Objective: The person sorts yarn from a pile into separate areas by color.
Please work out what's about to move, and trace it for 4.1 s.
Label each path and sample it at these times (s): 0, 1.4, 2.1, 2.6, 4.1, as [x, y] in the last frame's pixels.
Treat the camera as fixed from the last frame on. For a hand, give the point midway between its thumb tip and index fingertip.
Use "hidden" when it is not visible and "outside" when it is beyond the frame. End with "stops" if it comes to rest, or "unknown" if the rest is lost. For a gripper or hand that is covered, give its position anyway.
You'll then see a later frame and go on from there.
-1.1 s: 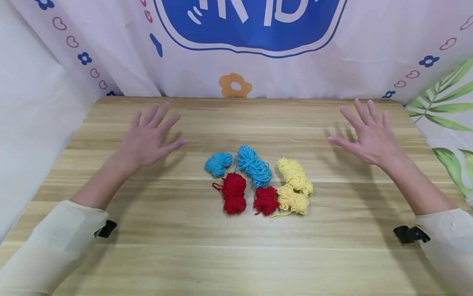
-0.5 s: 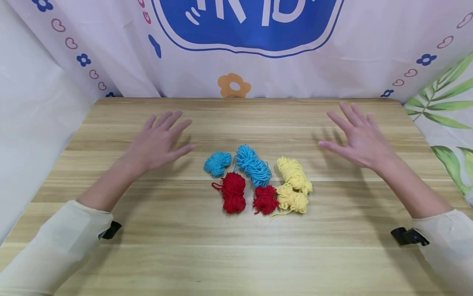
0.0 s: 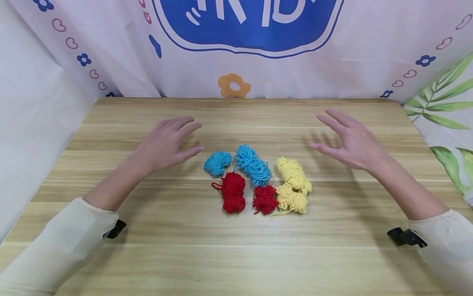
left hand: [196, 137] [217, 145] [228, 152] [236, 157] [255, 173]
right hand: [309, 131] [293, 149] [288, 154] [288, 156] [285, 172]

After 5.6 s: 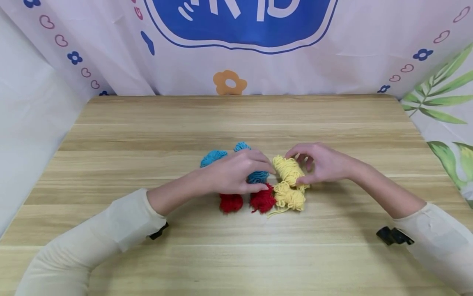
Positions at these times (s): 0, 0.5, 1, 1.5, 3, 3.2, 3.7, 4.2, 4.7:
large yellow yarn bundle: [290, 171] [290, 171] [290, 170] [291, 169] [299, 156] [302, 153] [308, 146] [315, 140] [320, 136]
left hand: [265, 182] [268, 183] [271, 185] [273, 186] [278, 193] [279, 192] [281, 193] stops
right hand: [284, 171] [285, 171] [286, 171] [287, 171] [296, 157] [299, 153] [305, 146] [312, 140] [317, 137]

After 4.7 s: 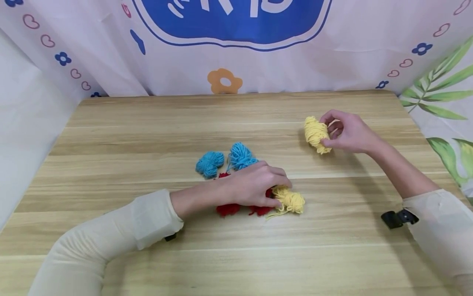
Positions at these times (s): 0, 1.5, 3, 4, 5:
small yellow yarn bundle: [289, 200] [289, 201] [288, 198] [291, 185] [294, 166]
left hand: [281, 198] [281, 197] [280, 192] [282, 181] [282, 163]

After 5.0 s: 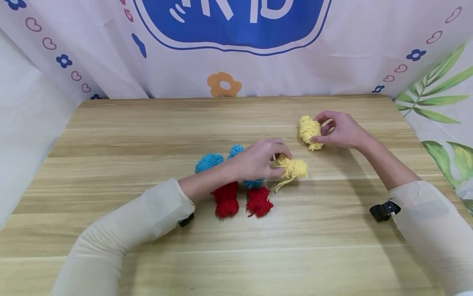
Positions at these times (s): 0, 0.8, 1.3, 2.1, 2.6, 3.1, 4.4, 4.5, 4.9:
small yellow yarn bundle: [293, 168] [288, 151] [285, 145] [284, 136] [284, 133] [284, 130] [286, 127] stops
left hand: [281, 165] [275, 149] [272, 144] [272, 136] [273, 133] [274, 130] stops

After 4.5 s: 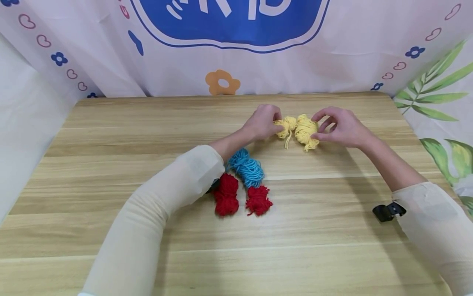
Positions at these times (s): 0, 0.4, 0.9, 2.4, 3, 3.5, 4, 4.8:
left hand: [275, 127] [276, 127] [277, 128] [272, 127] [264, 127] [257, 128] [251, 129] [240, 135]
right hand: [305, 130] [304, 130] [304, 130] [299, 135] [292, 140] [290, 145] [287, 148] [281, 151]

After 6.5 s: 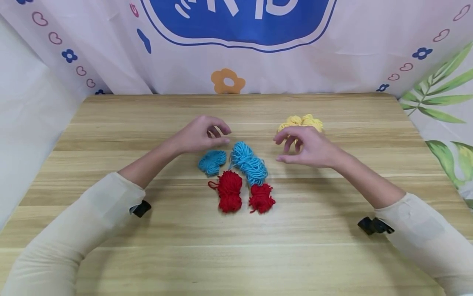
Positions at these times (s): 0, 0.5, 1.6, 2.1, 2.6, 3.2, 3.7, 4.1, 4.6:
large blue yarn bundle: [249, 163] [249, 163] [249, 163] [249, 163] [248, 163] [247, 162] [249, 160] [249, 158] [251, 150]
left hand: [224, 139] [219, 142] [215, 152] [216, 152] [215, 154] [212, 157] [212, 158] stops
right hand: [270, 152] [264, 154] [252, 161] [248, 165] [246, 167] [247, 165] [250, 163] [252, 160] [254, 152]

